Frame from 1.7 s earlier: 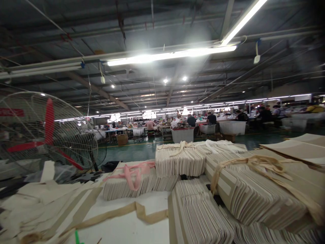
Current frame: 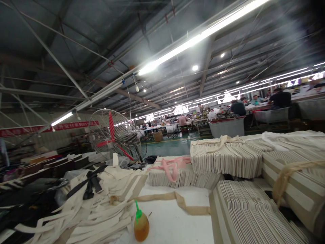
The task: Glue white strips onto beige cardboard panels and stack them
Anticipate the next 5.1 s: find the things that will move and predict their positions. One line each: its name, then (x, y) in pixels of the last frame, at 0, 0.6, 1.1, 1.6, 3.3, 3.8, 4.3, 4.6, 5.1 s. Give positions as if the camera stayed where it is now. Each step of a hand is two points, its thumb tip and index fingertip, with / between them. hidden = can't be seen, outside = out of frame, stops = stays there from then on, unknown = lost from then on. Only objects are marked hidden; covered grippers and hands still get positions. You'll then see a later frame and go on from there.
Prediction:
amber glue bottle with green nozzle: (141, 226) (141, 226) (141, 226) (141, 226) hidden outside hidden hidden hidden

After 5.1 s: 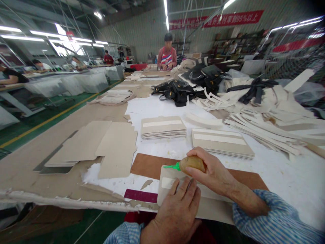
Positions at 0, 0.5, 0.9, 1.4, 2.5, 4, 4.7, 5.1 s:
amber glue bottle with green nozzle: (192, 165) (187, 162) (187, 160) (185, 159) (196, 158) (213, 160) (218, 161) (225, 163)
left hand: (207, 223)/(200, 190) (206, 219)/(200, 189) (204, 218)/(200, 190) (204, 219)/(199, 190) (202, 216)/(199, 190) (195, 211)/(198, 190) stops
right hand: (187, 167)/(187, 160) (185, 164)/(182, 158) (184, 160)/(183, 156) (183, 160)/(181, 154) (195, 157)/(192, 156) (211, 158)/(208, 158) (216, 160)/(212, 159) (222, 162)/(219, 161)

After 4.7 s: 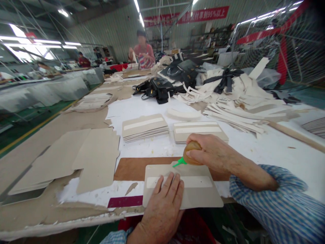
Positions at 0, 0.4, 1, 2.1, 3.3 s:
amber glue bottle with green nozzle: (192, 153) (199, 153) (212, 153) (231, 155) (220, 157)
right hand: (193, 153)/(190, 152) (198, 153)/(196, 152) (210, 151)/(207, 151) (227, 151)/(225, 152) (216, 153)/(214, 153)

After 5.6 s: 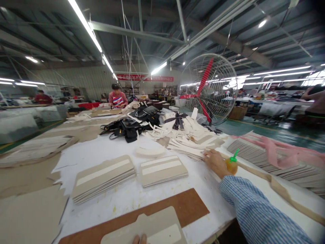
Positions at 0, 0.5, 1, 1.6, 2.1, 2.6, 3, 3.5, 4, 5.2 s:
white strip: hidden (171, 212) outside (149, 235) (149, 230) (149, 229) (149, 230) (148, 231) (145, 230) (146, 226)
right hand: (201, 155)/(202, 153) (196, 212)/(201, 221) (178, 235)/outside (174, 215)/(181, 223) (170, 215)/(176, 216) (171, 215)/(177, 214) (172, 215)/(179, 215) (173, 214)/(179, 213) (172, 212)/(175, 212) (168, 220)/(164, 223)

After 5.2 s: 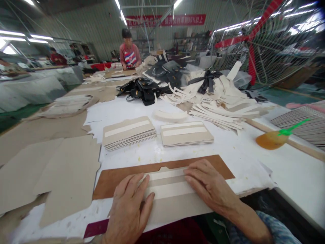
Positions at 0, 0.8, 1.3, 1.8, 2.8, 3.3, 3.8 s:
beige cardboard panel with white stripe: (173, 195) (173, 195) (166, 196) (192, 138) (188, 134) stops
white strip: (167, 174) (167, 175) (162, 176) (187, 128) (185, 125) stops
beige cardboard panel with white stripe: (128, 128) (128, 128) (128, 128) (128, 128) (125, 130) (124, 130) (121, 132)
left hand: (148, 192)/(150, 178) (125, 198)/(125, 188) unknown
right hand: (189, 175)/(184, 176) (207, 182)/(199, 176) (199, 192)/(195, 172) (210, 132)/(208, 127) (145, 130)/(146, 127) (144, 125)/(146, 123) (153, 133)/(152, 124)

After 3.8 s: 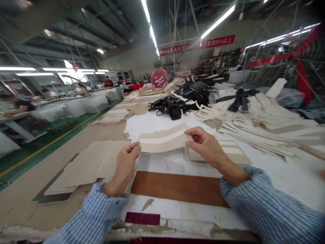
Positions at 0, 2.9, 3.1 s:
right hand: (185, 144)/(184, 136) (244, 159)/(222, 165) (228, 176)/(223, 170)

